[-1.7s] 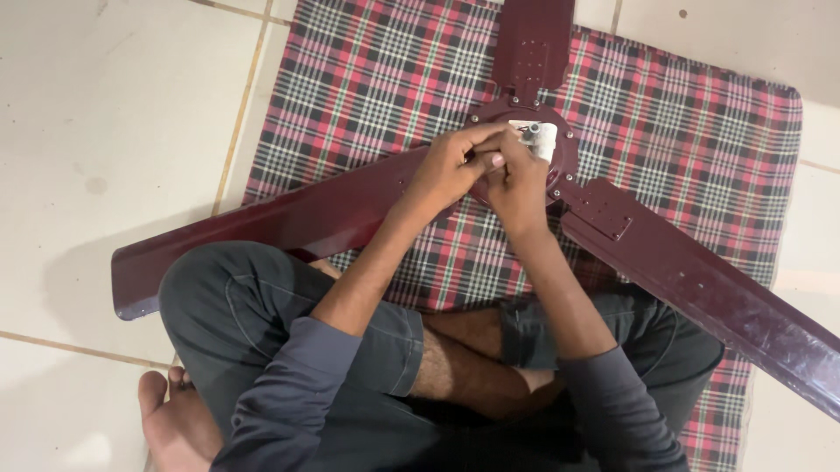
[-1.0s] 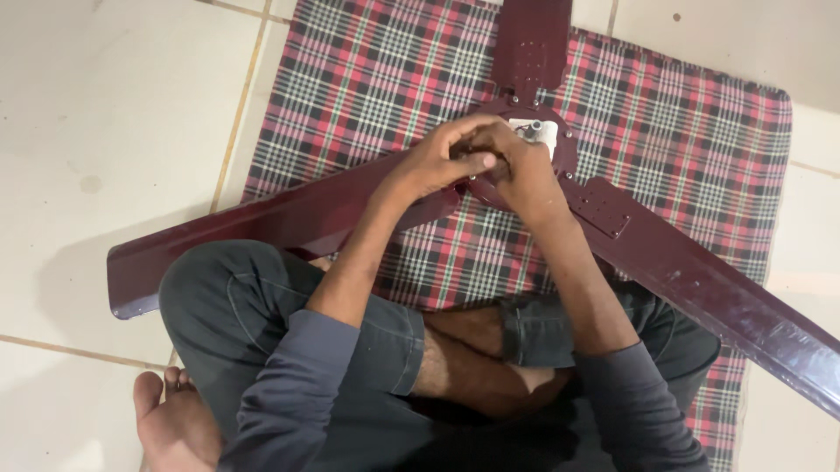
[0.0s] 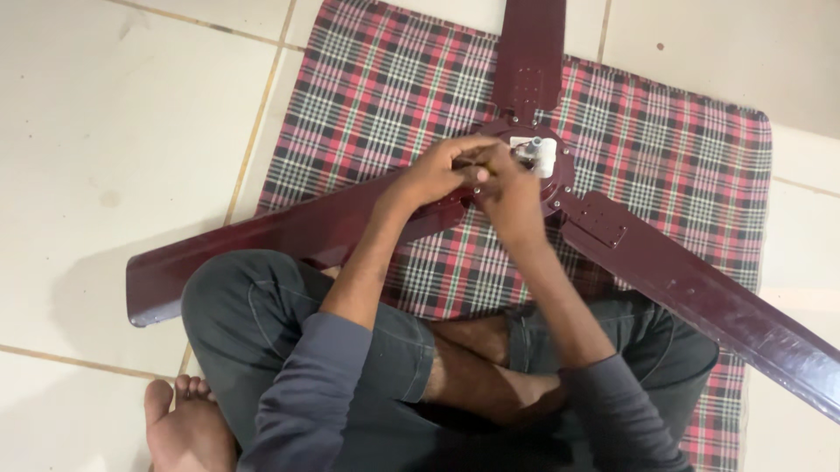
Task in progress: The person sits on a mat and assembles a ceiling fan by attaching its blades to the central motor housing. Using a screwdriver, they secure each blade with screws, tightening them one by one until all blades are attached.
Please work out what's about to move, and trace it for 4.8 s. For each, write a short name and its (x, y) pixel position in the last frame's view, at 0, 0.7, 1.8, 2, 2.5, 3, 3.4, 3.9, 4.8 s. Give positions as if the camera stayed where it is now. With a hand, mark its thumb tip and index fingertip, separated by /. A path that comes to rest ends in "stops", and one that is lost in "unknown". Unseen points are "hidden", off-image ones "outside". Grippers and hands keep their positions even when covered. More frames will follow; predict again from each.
yellow-handled screwdriver: (478, 165) (495, 149) (476, 140) (477, 145) (474, 142) (504, 175) (558, 291) (576, 285) (563, 268)
left hand: (489, 175)/(503, 141) (456, 173)/(452, 161) (474, 161)/(472, 152) (470, 165)/(472, 158) (455, 169)/(466, 164) (468, 211)/(461, 147) (441, 244)/(448, 153) (442, 239)/(450, 154) (444, 235)/(451, 152)
right hand: (484, 180)/(483, 162) (495, 144)/(500, 129) (470, 148)/(465, 118) (484, 140)/(470, 126) (474, 147)/(476, 122) (508, 187)/(503, 161) (577, 259)/(572, 254) (612, 254)/(600, 247) (597, 243)/(588, 243)

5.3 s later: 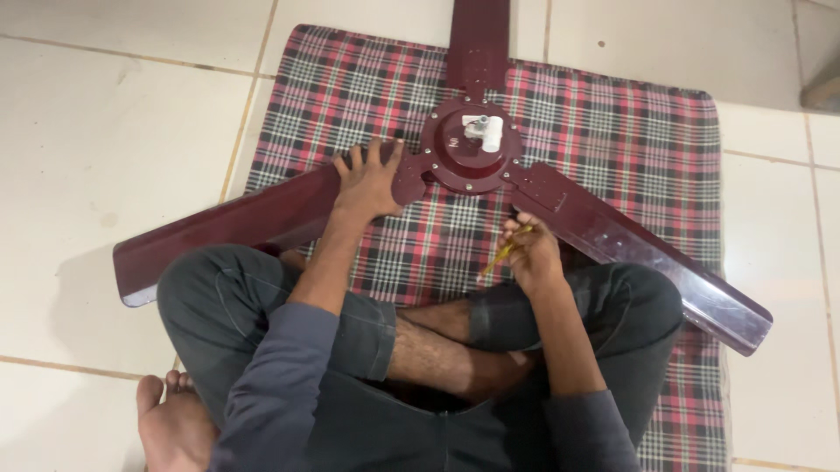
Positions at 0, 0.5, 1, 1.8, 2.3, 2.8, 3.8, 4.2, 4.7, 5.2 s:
yellow-handled screwdriver: (508, 248) (479, 170) (458, 146) (436, 144) (416, 164) hidden hidden (448, 150) (441, 151) hidden
left hand: (398, 216)/(399, 142) (401, 221)/(396, 143) (401, 223)/(395, 145) (415, 203)/(396, 145) (418, 175)/(413, 135) (427, 158)/(427, 148) (428, 177)/(429, 145) (425, 171)/(430, 149) stops
right hand: (516, 231)/(520, 215) (476, 167)/(485, 158) (458, 144)/(462, 130) (423, 150)/(439, 138) (436, 171)/(437, 164) (441, 170)/(437, 158) (450, 171)/(456, 170) (463, 159)/(438, 142) (456, 157)/(433, 153) (454, 157)/(457, 157)

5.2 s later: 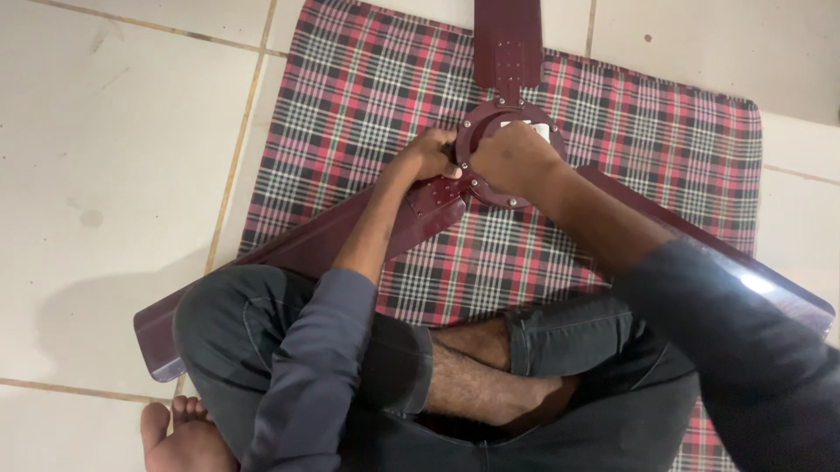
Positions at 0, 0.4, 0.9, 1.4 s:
right hand: (500, 170)/(503, 170) (481, 178)/(481, 159) (467, 169)/(477, 161) (545, 168)/(541, 145)

